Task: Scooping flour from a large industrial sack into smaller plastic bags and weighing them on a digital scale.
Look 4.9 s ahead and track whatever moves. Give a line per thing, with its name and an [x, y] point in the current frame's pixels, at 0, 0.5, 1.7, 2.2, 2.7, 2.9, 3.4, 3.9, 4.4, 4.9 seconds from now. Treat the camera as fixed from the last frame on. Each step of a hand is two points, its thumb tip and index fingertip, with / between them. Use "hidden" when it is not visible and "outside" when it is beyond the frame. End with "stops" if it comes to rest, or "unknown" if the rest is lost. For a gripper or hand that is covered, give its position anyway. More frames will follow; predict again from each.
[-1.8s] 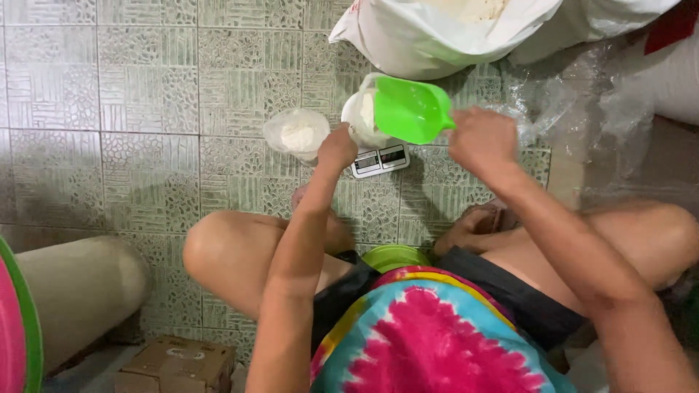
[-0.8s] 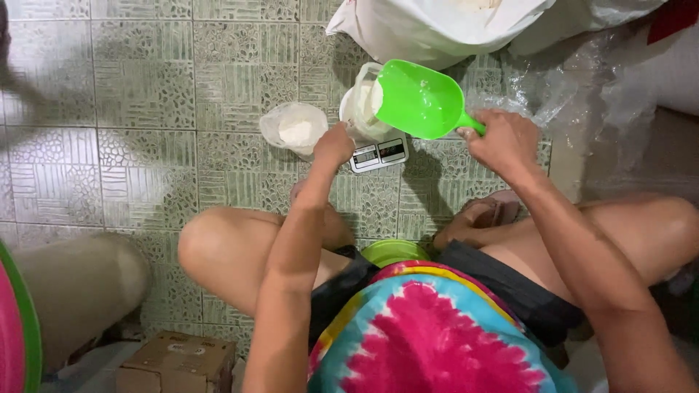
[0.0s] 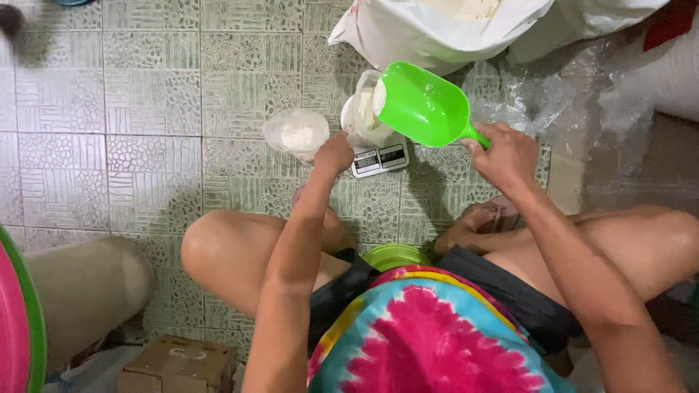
green plastic scoop: [426, 106] [427, 105] [426, 101] [370, 114] [329, 114] [318, 115] [459, 13] outside stops
small plastic bag of flour: [367, 110] [369, 110] [367, 107] [353, 102] [353, 102] [353, 102] [353, 102] [368, 107] [342, 93] [277, 59]
left hand: [346, 145]/[343, 135] [344, 147]/[342, 136] [347, 147]/[342, 136] [350, 167]/[349, 159] [358, 174]/[357, 166] [360, 173]/[359, 167] [347, 140]/[344, 138] [364, 126]/[365, 112] [328, 102]/[327, 75] [262, 83]/[261, 51]
right hand: [471, 142]/[476, 129] [470, 141]/[476, 127] [470, 143]/[477, 128] [419, 140]/[419, 123] [361, 113]/[352, 107] [350, 113]/[339, 108] [506, 64]/[514, 38] [411, 75]/[427, 71] [389, 88]/[392, 99] [324, 66]/[327, 74]

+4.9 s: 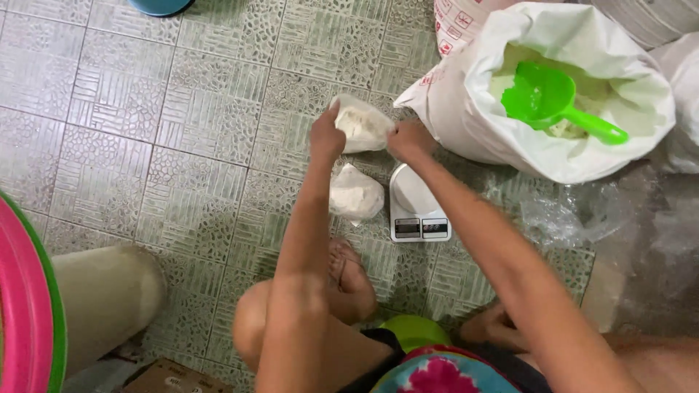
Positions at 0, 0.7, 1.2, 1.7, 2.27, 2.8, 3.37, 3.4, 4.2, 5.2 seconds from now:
green plastic scoop: [547, 98] [547, 98] [547, 98] [547, 98] [547, 98] [547, 98] [546, 104] [544, 104] [532, 96] [525, 93]
small plastic bag of flour: [362, 126] [353, 140] stops
small plastic bag of flour: [355, 193] [348, 192] [398, 196] [428, 181] [442, 191] [450, 196] [455, 209] stops
left hand: [331, 135]/[338, 103] [346, 205]/[338, 200] [369, 202]/[380, 177] [395, 174]/[408, 147] [408, 191]/[420, 159] [426, 182]/[424, 154] [425, 173]/[409, 161] [428, 175]/[408, 176] [425, 200]/[424, 178] [415, 210]/[412, 192]
right hand: [397, 133]/[399, 142] [357, 189]/[358, 190] [423, 187]/[419, 180] [459, 187]/[452, 171] [469, 201]/[463, 185] [474, 191]/[462, 176] [589, 114]/[598, 109] [587, 114]/[597, 109] [559, 117]/[574, 126] [550, 122]/[554, 123]

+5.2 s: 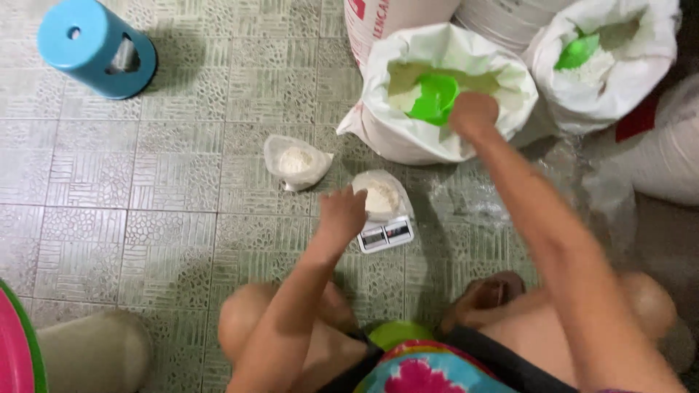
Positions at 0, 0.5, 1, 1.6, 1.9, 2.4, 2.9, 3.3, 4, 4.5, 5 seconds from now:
green plastic scoop: [435, 98] [447, 101] [485, 102] [489, 103] [493, 104] [483, 125] [421, 193] [399, 194] [403, 190] stops
small plastic bag of flour: [381, 196] [381, 196] [381, 206] [380, 201] [381, 201] [378, 194] [370, 187] stops
left hand: [363, 211]/[359, 197] [362, 213]/[357, 202] [361, 212]/[357, 202] [364, 209]/[356, 200] [363, 209]/[355, 199] [364, 200]/[358, 184] [361, 201]/[359, 179] [359, 205]/[362, 181] [358, 204]/[361, 181] [366, 193]/[363, 172] [358, 188]/[355, 164]
right hand: [459, 116]/[465, 117] [488, 126]/[495, 125] [527, 143]/[529, 146] [526, 139]/[535, 135] [528, 146]/[542, 133] [527, 173]/[542, 154] [470, 220]/[469, 206] [441, 211]/[445, 205] [449, 211]/[451, 211] [455, 215]/[460, 213] [453, 214]/[458, 212]

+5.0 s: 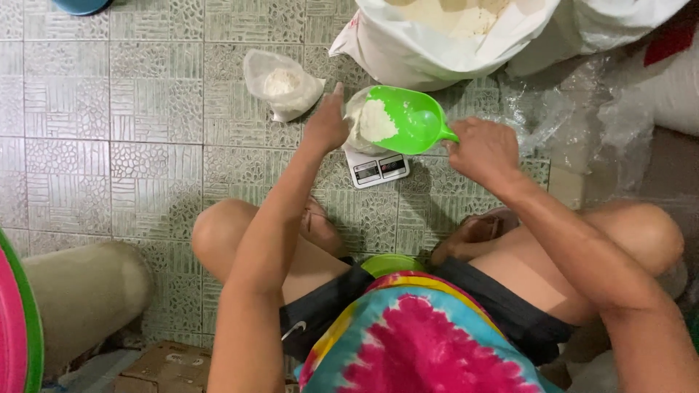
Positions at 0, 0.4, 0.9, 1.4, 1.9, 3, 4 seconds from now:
left hand: [349, 122]/[346, 94] [345, 118]/[338, 85] [344, 118]/[333, 83] [349, 121]/[339, 90] [349, 121]/[341, 88] [351, 125]/[346, 99] [350, 130]/[349, 107]
right hand: [453, 144]/[458, 143] [451, 143]/[455, 142] [450, 139]/[454, 141] [457, 139]/[458, 139] [455, 137]/[458, 137] [447, 134]/[457, 132] [451, 129]/[451, 128]

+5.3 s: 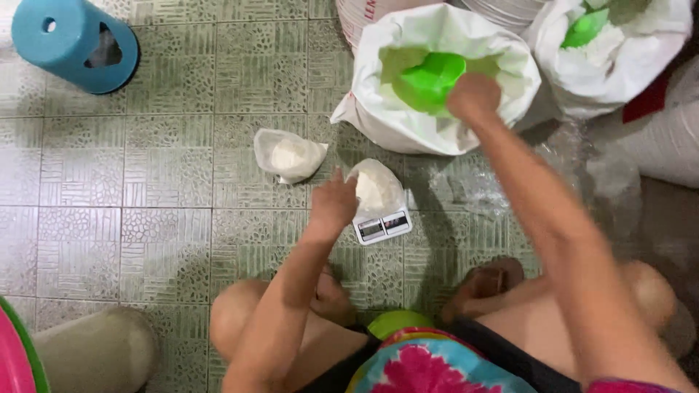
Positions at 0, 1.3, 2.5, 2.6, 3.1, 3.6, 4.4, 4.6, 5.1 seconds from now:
green plastic scoop: [433, 81] [434, 179] [412, 184] [413, 184] [413, 187] [416, 184] [413, 75] [408, 71] [476, 83]
right hand: [459, 97]/[468, 98] [493, 214]/[500, 196] [460, 213]/[465, 204] [461, 214]/[468, 206] [463, 212]/[468, 208] [468, 208]/[470, 203] [441, 97]/[450, 95] [427, 93]/[435, 94] [511, 134]/[522, 122]

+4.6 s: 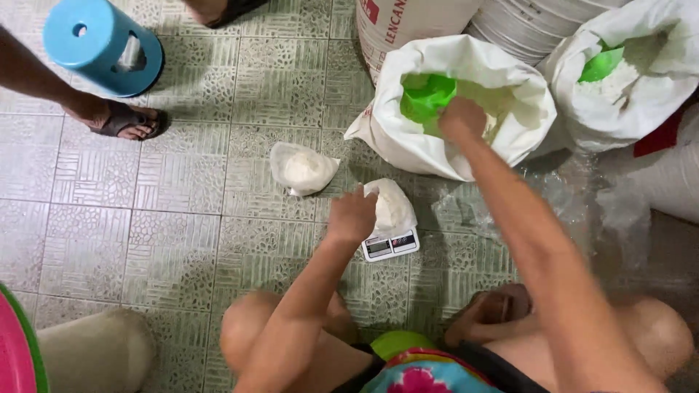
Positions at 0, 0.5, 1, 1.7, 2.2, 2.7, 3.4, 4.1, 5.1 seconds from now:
green plastic scoop: [429, 96] [500, 112] [468, 175] [427, 216] [431, 207] [434, 206] [484, 176] [511, 117] [417, 207]
left hand: [368, 210]/[372, 195] [369, 209]/[375, 195] [362, 216]/[374, 201] [367, 213]/[363, 212] [368, 212]/[365, 212] [368, 212]/[369, 203] [356, 206]/[372, 180] [372, 202]/[368, 168] [362, 200]/[358, 204]
right hand: [447, 118]/[454, 119] [533, 162]/[543, 152] [519, 226]/[536, 205] [472, 241]/[474, 228] [476, 237]/[481, 226] [479, 237]/[485, 226] [545, 234]/[554, 212] [557, 171]/[572, 153] [467, 237]/[465, 222]

